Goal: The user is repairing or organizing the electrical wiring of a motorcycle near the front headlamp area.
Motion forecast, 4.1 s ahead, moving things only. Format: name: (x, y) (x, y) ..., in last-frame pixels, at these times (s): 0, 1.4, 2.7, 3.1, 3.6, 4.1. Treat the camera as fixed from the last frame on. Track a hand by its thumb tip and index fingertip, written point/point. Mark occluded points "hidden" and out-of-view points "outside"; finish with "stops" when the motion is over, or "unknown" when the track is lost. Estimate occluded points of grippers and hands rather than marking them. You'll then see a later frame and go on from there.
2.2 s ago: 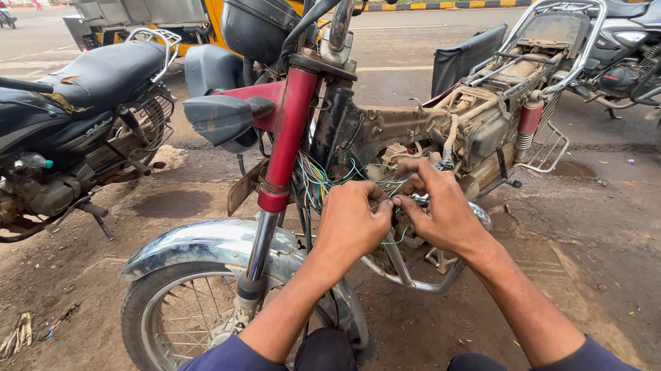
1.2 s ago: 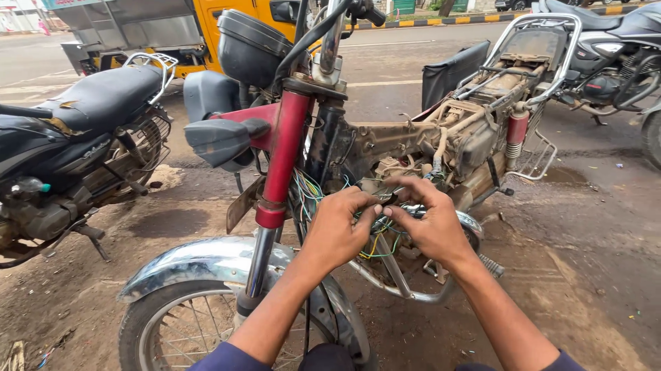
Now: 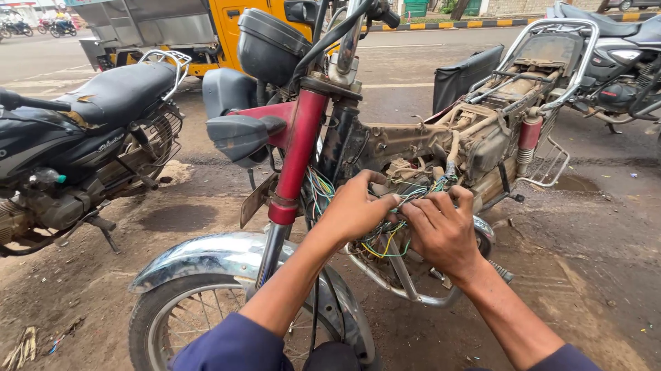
left hand: (394, 200)/(384, 180) (396, 216)/(391, 213) (397, 211)/(391, 194) (393, 211)/(385, 178) (384, 216)/(399, 165) (393, 211)/(392, 177)
right hand: (409, 214)/(404, 204) (422, 217)/(402, 202) (408, 209)/(410, 200) (403, 215)/(406, 208) (408, 203)/(409, 185) (409, 207)/(412, 201)

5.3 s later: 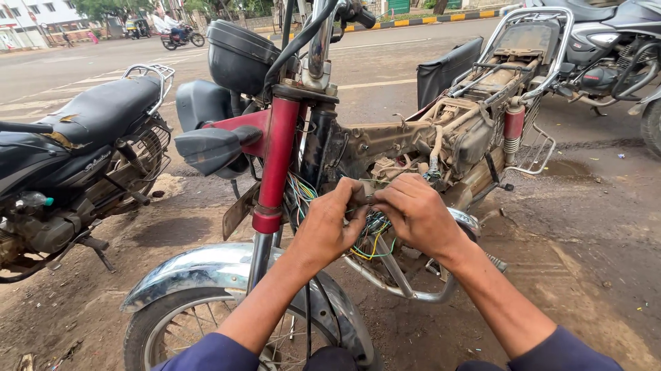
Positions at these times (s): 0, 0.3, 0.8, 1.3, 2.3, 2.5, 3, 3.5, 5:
bundle of multicolored wires: (376, 218) (377, 215) (379, 217) (386, 199) (379, 207) (376, 209) (368, 206) (364, 208) (341, 221)
left hand: (365, 210)/(360, 192) (366, 214)/(367, 175) (371, 206)/(366, 197) (371, 165)/(363, 163) (350, 194)/(352, 182) (351, 176)/(355, 158) (355, 153)/(369, 123) (353, 162)/(371, 120) (308, 197)/(309, 180)
right hand: (376, 208)/(379, 198) (383, 203)/(384, 196) (382, 206)/(382, 195) (421, 171)/(415, 151) (428, 193)/(417, 186) (422, 225)/(411, 203) (410, 231)/(400, 194) (382, 244)/(380, 220) (369, 218)/(371, 210)

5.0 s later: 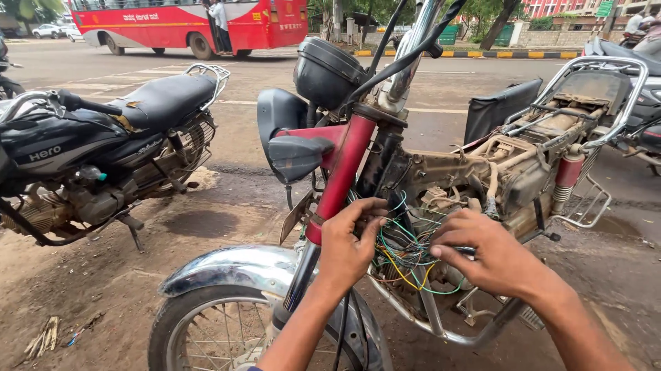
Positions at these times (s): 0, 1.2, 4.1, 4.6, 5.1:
bundle of multicolored wires: (411, 247) (438, 236) stops
short green wire piece: hidden hidden (538, 274) (546, 282) (550, 282)
left hand: (379, 217)/(382, 202) (438, 259)/(442, 239) (532, 281)/(539, 276) (541, 284)/(543, 281) (569, 315)/(538, 296)
right hand: (437, 250)/(437, 241) (446, 259)/(449, 250) unknown

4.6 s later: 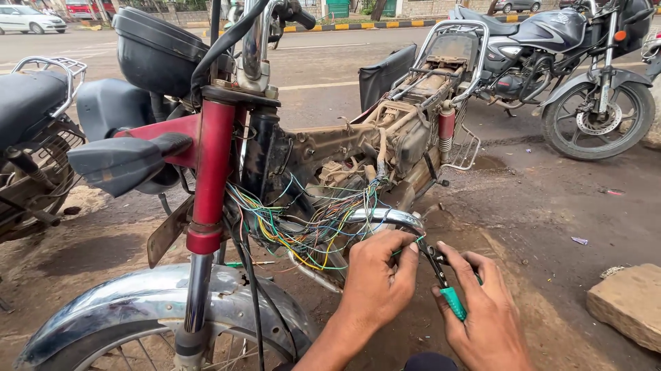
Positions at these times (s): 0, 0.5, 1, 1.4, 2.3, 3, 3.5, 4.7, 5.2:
bundle of multicolored wires: (318, 218) (318, 218) (318, 218) (318, 218) (313, 228) (276, 241) (274, 245) (297, 224) (302, 224)
green-handled wire stripper: (443, 280) (445, 277) (431, 270) (474, 254) (430, 228) (280, 218) (274, 218) hidden hidden
short green wire piece: (415, 241) (418, 241) (405, 238) (399, 246) hidden hidden hidden hidden hidden
left hand: (411, 245)/(413, 241) (435, 268)/(410, 257) (431, 264)/(381, 257) (417, 247)/(380, 258) (251, 221)/(247, 196) (234, 201)/(239, 190) (233, 200)/(240, 202) (238, 213)/(234, 219) (230, 233)/(221, 220)
right hand: (437, 293)/(443, 242) (439, 289)/(447, 255) (423, 281)/(422, 262) (437, 264)/(450, 241) (410, 228)/(420, 196) (279, 229)/(276, 187) (276, 231)/(273, 191) unknown

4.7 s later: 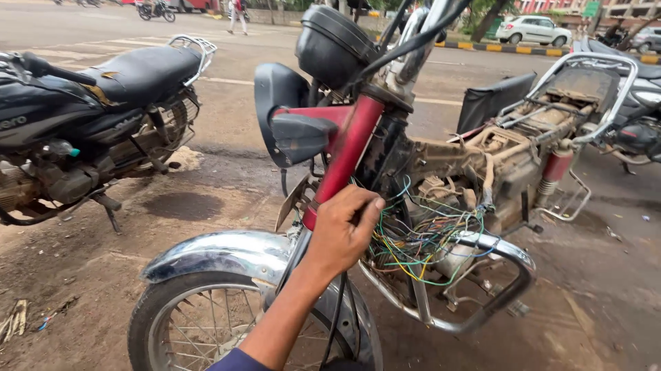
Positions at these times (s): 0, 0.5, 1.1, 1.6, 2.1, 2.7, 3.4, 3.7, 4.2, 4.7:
bundle of multicolored wires: (423, 232) (429, 233) (424, 228) (416, 237) (411, 245) (408, 246) (413, 239) (415, 239) (413, 240) (409, 236)
short green wire piece: hidden hidden hidden (413, 207) (406, 211) (397, 216) (395, 214) (399, 209) hidden hidden
left hand: (383, 205)/(375, 209) (370, 220)/(366, 207) (388, 217)/(383, 211) (393, 206)/(399, 207) (393, 197)/(408, 194) (381, 198)/(399, 201) (396, 217)/(404, 211) (399, 217)/(406, 211) (395, 214)/(397, 210) (390, 210)/(394, 212)

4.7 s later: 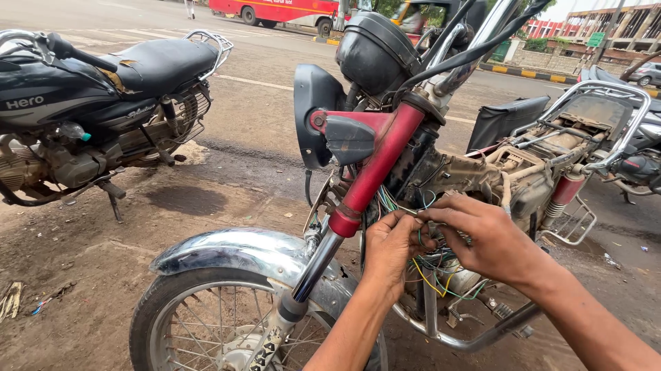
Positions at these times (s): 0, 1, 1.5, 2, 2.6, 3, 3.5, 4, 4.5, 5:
bundle of multicolored wires: (432, 247) (434, 250) (438, 249) (430, 257) (426, 256) (432, 256) (431, 259) (422, 257) (430, 256) (427, 252)
left hand: (416, 220)/(420, 222) (421, 225)/(425, 216) (419, 229)/(421, 218) (419, 232)/(422, 222) (416, 230)/(418, 220) stops
right hand: (450, 231)/(426, 211) (437, 228)/(437, 214) (447, 231)/(446, 203) (433, 217)/(433, 237) (428, 215)/(423, 231) (436, 231)/(434, 220) (431, 238)/(441, 206) (431, 212)/(435, 230) (439, 236)/(431, 222) (430, 229)/(439, 211)

